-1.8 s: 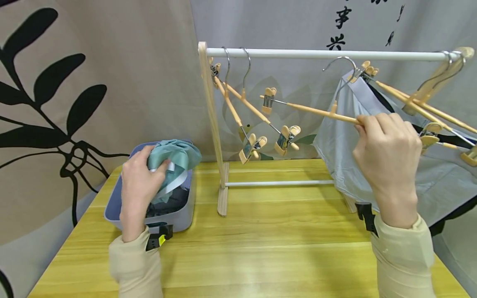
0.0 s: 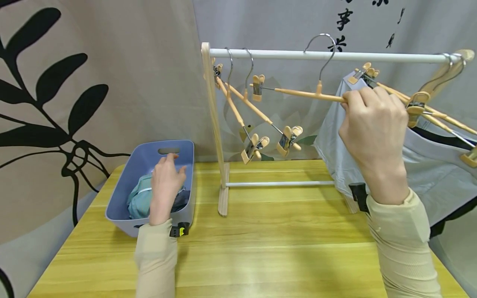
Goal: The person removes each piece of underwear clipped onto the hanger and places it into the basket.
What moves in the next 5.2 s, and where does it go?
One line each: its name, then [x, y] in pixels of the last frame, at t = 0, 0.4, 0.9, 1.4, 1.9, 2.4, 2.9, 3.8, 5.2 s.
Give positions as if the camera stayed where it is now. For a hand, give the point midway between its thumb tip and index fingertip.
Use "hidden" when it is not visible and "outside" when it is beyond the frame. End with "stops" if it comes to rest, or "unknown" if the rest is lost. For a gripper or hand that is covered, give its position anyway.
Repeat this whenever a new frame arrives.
wooden clip hanger: [319, 95] [316, 94] [307, 100] [294, 104] [285, 105] [271, 105] [262, 103] [259, 98] [259, 98]
light gray underwear: [417, 170] [417, 170] [417, 170] [417, 170] [417, 170] [417, 170] [417, 170] [417, 170] [381, 156]
left hand: [178, 161] [206, 149] [218, 145] stops
right hand: [342, 97] [339, 96] [331, 102] [320, 107] [306, 105] [289, 105] [276, 115] [331, 112] [416, 113]

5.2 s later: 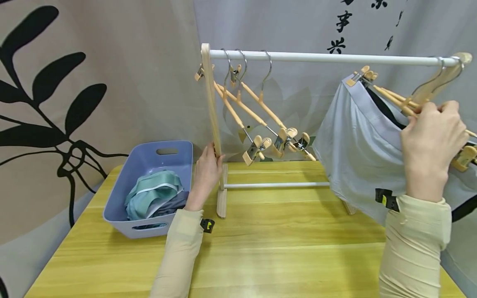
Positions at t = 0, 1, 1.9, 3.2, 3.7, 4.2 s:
wooden clip hanger: [405, 107] [398, 103] [386, 98] [352, 118] [338, 129] [327, 140]
light gray underwear: [380, 157] [373, 157] [361, 150] [336, 169] [327, 178] [317, 187]
left hand: [216, 149] [216, 146] [216, 146] [216, 144] [216, 144] [213, 138]
right hand: [415, 116] [405, 107] [395, 104] [362, 122] [347, 131] [337, 143]

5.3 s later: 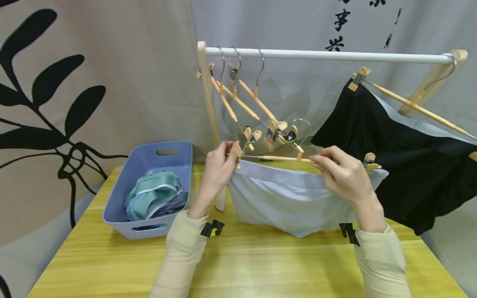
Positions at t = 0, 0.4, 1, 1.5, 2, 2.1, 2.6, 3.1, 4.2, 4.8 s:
wooden clip hanger: [298, 160] [294, 162] [291, 163] stops
light gray underwear: [292, 199] [288, 200] [282, 200] [281, 202] [281, 203] [281, 203] [281, 203] [281, 203] [279, 205] [277, 206]
left hand: [233, 144] [232, 150] [231, 152] [230, 152] stops
right hand: [309, 161] [304, 164] [301, 164] stops

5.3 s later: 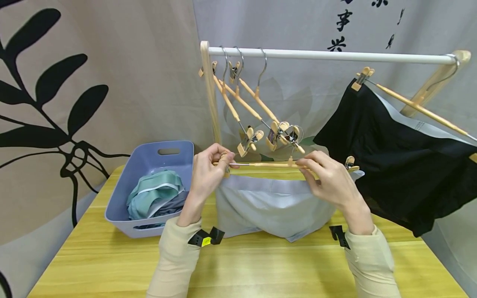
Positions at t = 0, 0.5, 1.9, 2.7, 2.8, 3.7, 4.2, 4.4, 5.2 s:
wooden clip hanger: [290, 165] [288, 166] [287, 166] [279, 166] [279, 166] [273, 167] [266, 175] stops
light gray underwear: [277, 207] [272, 208] [299, 216] [288, 225] [288, 225] [289, 226] [289, 227] [289, 228] [289, 232]
left hand: [230, 155] [231, 155] [227, 154] [218, 153] [218, 153] [243, 158] [256, 175] stops
right hand: [293, 168] [287, 164] [238, 189] [323, 161] [324, 166] [325, 172] [319, 176] stops

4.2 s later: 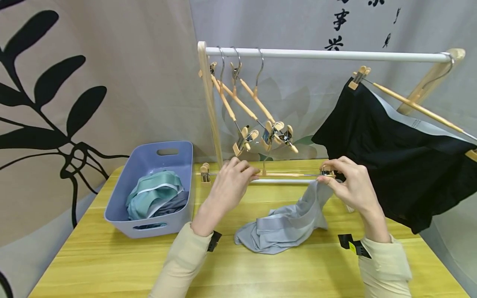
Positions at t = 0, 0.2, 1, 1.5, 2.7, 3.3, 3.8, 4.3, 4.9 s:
wooden clip hanger: [265, 174] [263, 173] [262, 172] [262, 173] [293, 163] [312, 154] [323, 142] [332, 128] [333, 113]
light gray underwear: [288, 226] [287, 227] [287, 230] [287, 230] [287, 230] [297, 228] [296, 231] [278, 237] [246, 209]
left hand: [254, 174] [253, 173] [251, 172] [252, 173] [276, 194] [289, 238] [285, 236] [271, 231] [239, 199]
right hand: [316, 174] [315, 174] [314, 172] [305, 165] [305, 169] [325, 160] [339, 147] [350, 132] [353, 117]

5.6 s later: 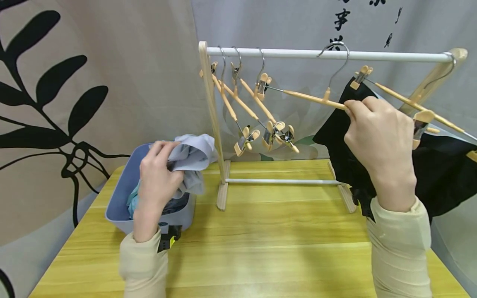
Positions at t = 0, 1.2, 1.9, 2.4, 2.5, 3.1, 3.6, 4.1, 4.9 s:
wooden clip hanger: [326, 102] [306, 92] [297, 98] [288, 101] [287, 101] [275, 101] stops
light gray underwear: [190, 161] [156, 174] [159, 181] [145, 179] stops
left hand: [173, 155] [137, 171] [142, 168] [168, 157] [176, 153] [213, 131] [218, 136] stops
right hand: [344, 105] [330, 97] [318, 102] [309, 106] [307, 106] [294, 105] [281, 100] [294, 101] [377, 84]

